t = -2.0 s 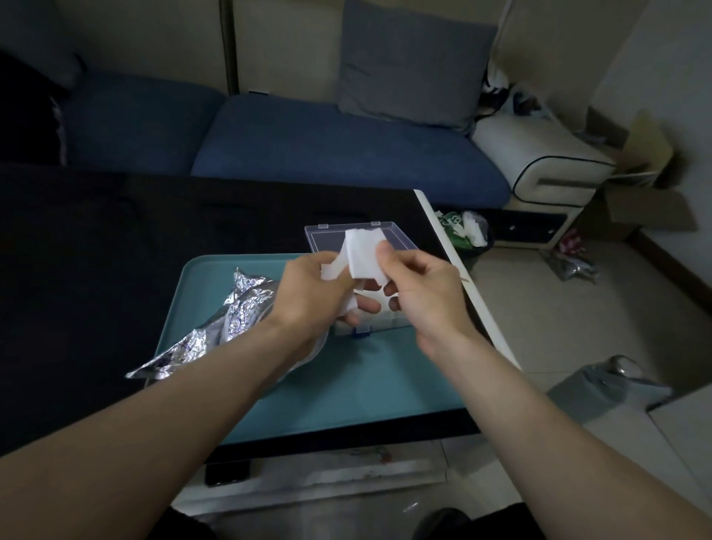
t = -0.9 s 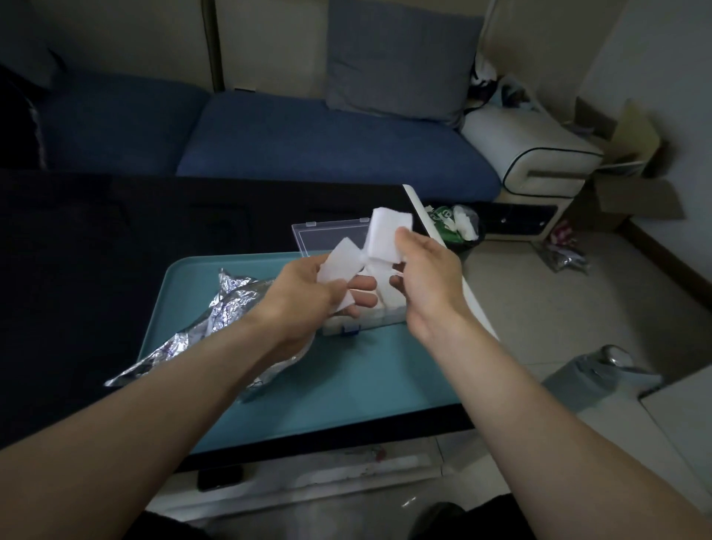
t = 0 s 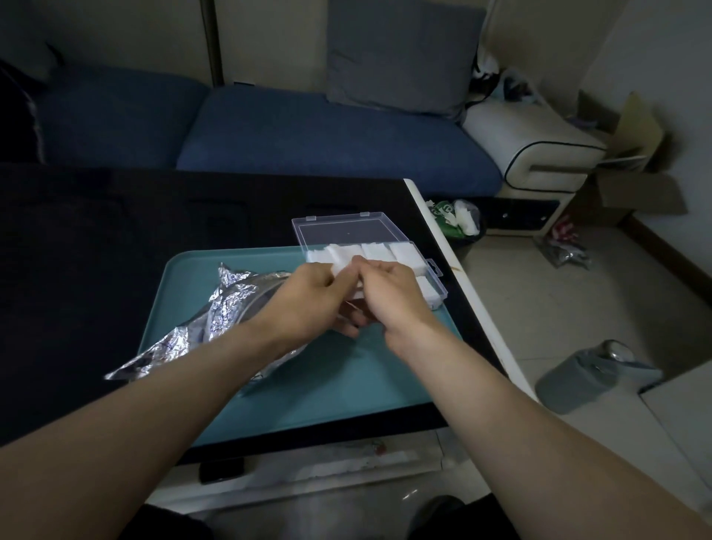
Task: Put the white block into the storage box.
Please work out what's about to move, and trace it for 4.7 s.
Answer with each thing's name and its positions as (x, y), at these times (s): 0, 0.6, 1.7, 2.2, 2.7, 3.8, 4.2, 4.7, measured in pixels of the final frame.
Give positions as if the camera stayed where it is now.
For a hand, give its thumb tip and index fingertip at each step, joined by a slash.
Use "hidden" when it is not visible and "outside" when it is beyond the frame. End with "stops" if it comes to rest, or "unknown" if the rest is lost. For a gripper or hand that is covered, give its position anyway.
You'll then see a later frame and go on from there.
silver foil bag: (209, 321) (209, 321) (218, 325) (197, 340) (213, 332) (211, 302) stops
stack of white square pads: (347, 273) (329, 306) (230, 240) (219, 253) (208, 266) (358, 275) (357, 254) (350, 266)
left hand: (355, 265)/(366, 296) (357, 279)/(366, 281) (270, 286)/(218, 236) (226, 309)/(212, 328) (252, 268)/(219, 290) (360, 287)/(364, 277) (346, 275)/(350, 266) (357, 277)/(371, 276)
right hand: (353, 260)/(349, 276) (340, 307)/(324, 230) (265, 324)/(255, 314) (221, 352)/(234, 317) (280, 294)/(279, 285) (381, 272)/(380, 267) (391, 252)/(395, 242) (363, 265)/(373, 253)

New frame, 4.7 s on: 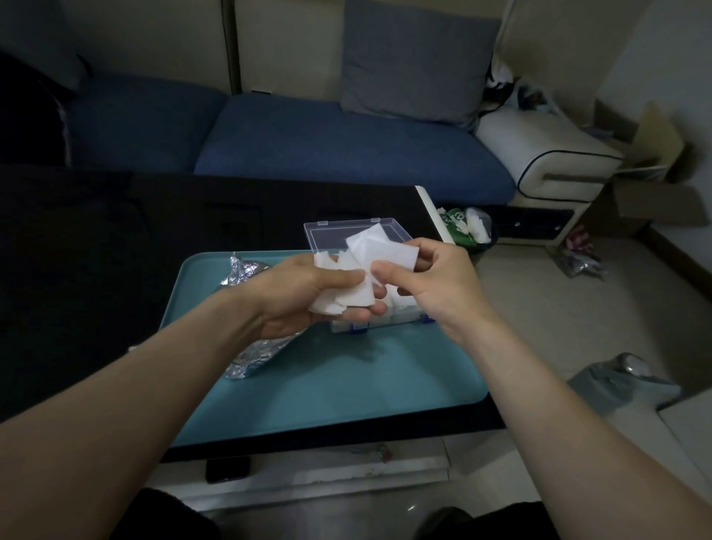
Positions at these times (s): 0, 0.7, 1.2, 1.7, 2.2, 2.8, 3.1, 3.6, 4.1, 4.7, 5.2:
stack of white square pads: (360, 269) (356, 259) (364, 263) (352, 249) (349, 253) (364, 288) (363, 289) (368, 294) (364, 297) stops
left hand: (367, 280)/(380, 279) (363, 253)/(372, 250) (348, 266)/(348, 267) (349, 251)/(350, 252) (344, 259)/(339, 253) (364, 301)/(362, 292) (368, 293)/(364, 290) (367, 292)/(363, 290) (362, 263)/(385, 287) (373, 253)/(410, 295) (407, 292)/(409, 282)
right hand: (373, 269)/(383, 257) (379, 253)/(381, 258) (393, 268)/(397, 262) (379, 258)/(380, 259) (379, 269)/(392, 257) (382, 289)/(394, 281) (379, 292)/(391, 272) (386, 298)/(399, 271) (384, 291)/(389, 279) (379, 300)/(378, 284) (355, 336)/(350, 254)

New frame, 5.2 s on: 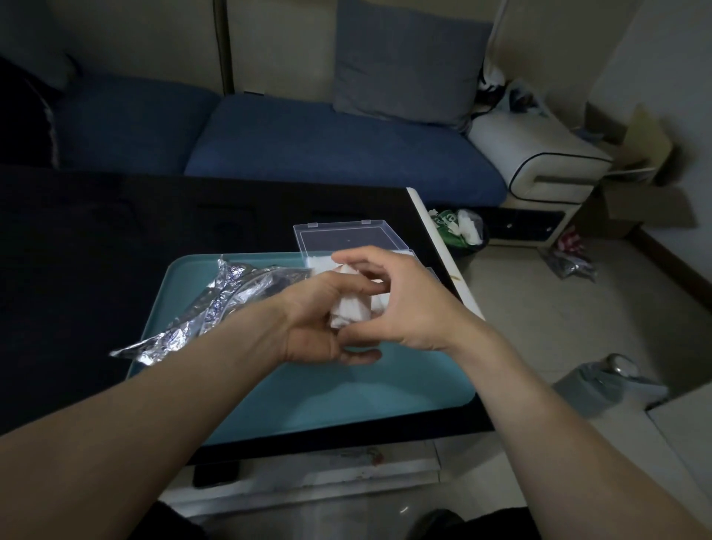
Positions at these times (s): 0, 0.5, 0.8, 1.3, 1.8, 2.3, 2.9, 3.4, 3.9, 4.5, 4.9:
silver foil bag: (215, 306) (215, 306) (215, 306) (215, 306) (215, 306) (215, 306) (215, 306) (215, 306) (215, 306) (215, 306) (237, 338)
stack of white square pads: (350, 303) (355, 300) (362, 301) (358, 301) (354, 304) (363, 321) (436, 271) (416, 286) (411, 290) stops
left hand: (392, 294)/(394, 285) (397, 298)/(402, 297) (402, 298)/(405, 286) (403, 296)/(406, 291) (392, 285)/(396, 277) (377, 347)/(386, 327) (380, 317)/(393, 278) (374, 333)/(394, 293) (369, 323)/(390, 284) (326, 302)/(337, 283) (286, 289)/(279, 268)
right hand: (339, 340)/(336, 257) (335, 344)/(342, 276) (340, 341)/(342, 265) (333, 341)/(341, 274) (332, 339)/(350, 274) (376, 348)/(350, 303) (446, 261)/(434, 244) (424, 284)/(421, 266) (431, 288)/(420, 286) (441, 294)/(417, 282) (422, 318)/(414, 310)

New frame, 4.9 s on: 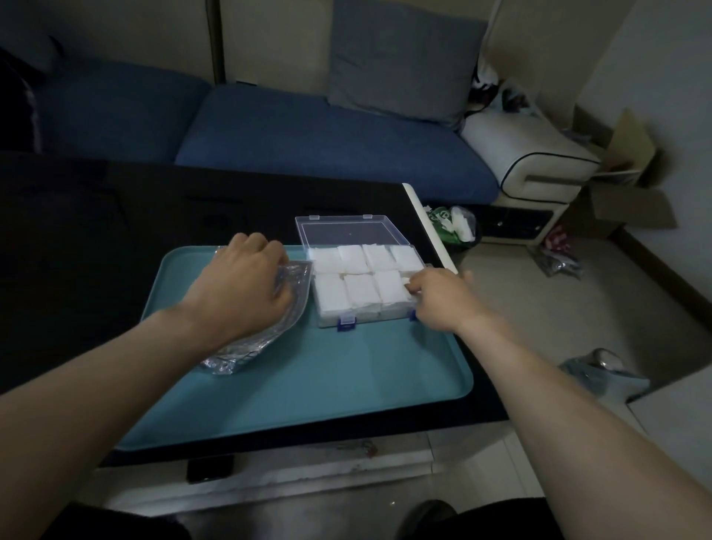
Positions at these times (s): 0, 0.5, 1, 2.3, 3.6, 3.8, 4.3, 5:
silver foil bag: (250, 328) (229, 310) (215, 325) (230, 325) (225, 297) stops
small stack of white square pads: hidden hidden (255, 308) (343, 246) (358, 280) (357, 298) (357, 284) (365, 277)
left hand: (287, 281)/(280, 261) (221, 292)/(206, 275) (244, 269)/(219, 274) (256, 292)/(237, 262) (335, 269)/(341, 291) (350, 279)/(349, 299) (339, 274)/(349, 292) (361, 307)/(359, 303)
right hand: (421, 312)/(413, 305) (297, 321)/(268, 307) (263, 329)/(279, 321) (343, 248)/(350, 249) (376, 266)/(386, 262) (364, 294)/(375, 281) (378, 273)/(386, 271) (383, 254)/(386, 254)

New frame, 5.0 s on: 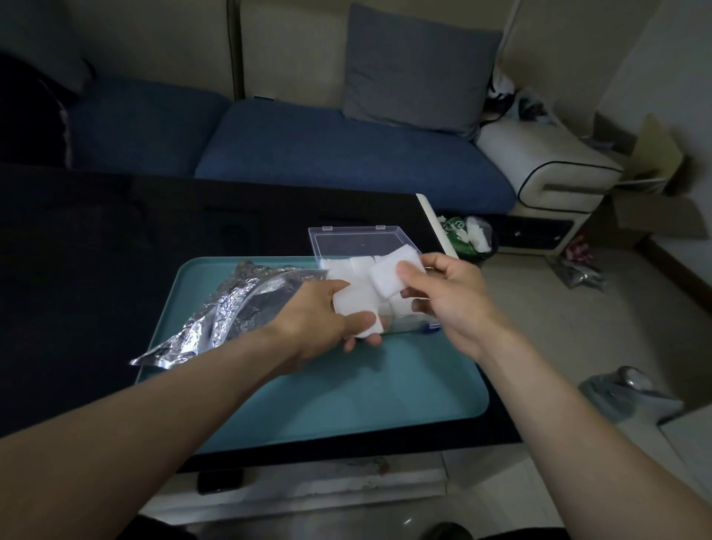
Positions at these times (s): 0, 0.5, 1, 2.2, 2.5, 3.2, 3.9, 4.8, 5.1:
small stack of white square pads: (376, 289) (375, 301) (365, 287) (381, 330) (381, 329) (386, 309) (382, 317) (411, 316) (467, 262)
left hand: (372, 320)/(369, 316) (382, 327)/(379, 313) (366, 317)/(370, 311) (385, 347)/(385, 360) (375, 342)/(390, 354) (375, 315)/(396, 323) (404, 311)/(416, 303) (408, 364)/(418, 351) (400, 309)/(414, 293)
right hand: (394, 266)/(397, 266) (381, 293)/(392, 281) (371, 269)/(364, 259) (375, 328)/(376, 303) (372, 324)/(378, 307) (380, 290)/(388, 283) (367, 356)/(360, 279) (396, 330)/(397, 317) (474, 258)/(479, 243)

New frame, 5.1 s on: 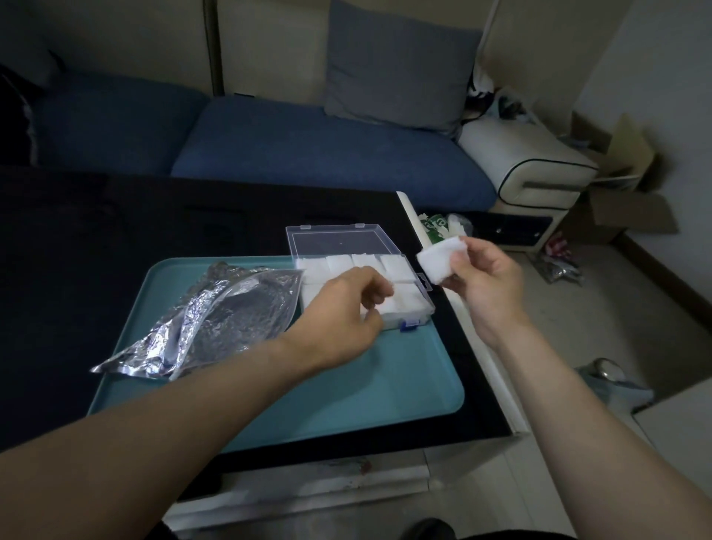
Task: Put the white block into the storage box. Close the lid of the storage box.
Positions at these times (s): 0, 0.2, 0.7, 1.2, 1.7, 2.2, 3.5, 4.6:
silver foil bag: (211, 320) (211, 320) (211, 320) (211, 320) (239, 322) (220, 318) (254, 269) (216, 207)
small stack of white square pads: (441, 259) (432, 269) (406, 291) (397, 290) (405, 299) stops
left hand: (374, 307)/(388, 291) (370, 330)/(387, 300) (370, 338)/(384, 300) (349, 308)/(358, 299) (226, 329)/(205, 282) (205, 294)/(221, 279) (181, 195)/(187, 222) (207, 238)/(169, 231)
right hand: (449, 255)/(453, 240) (443, 268)/(431, 243) (414, 283)/(409, 264) (415, 307)/(403, 310) (432, 281)/(408, 250) (284, 318)/(290, 304) (323, 267)/(335, 278) (394, 248)/(402, 262)

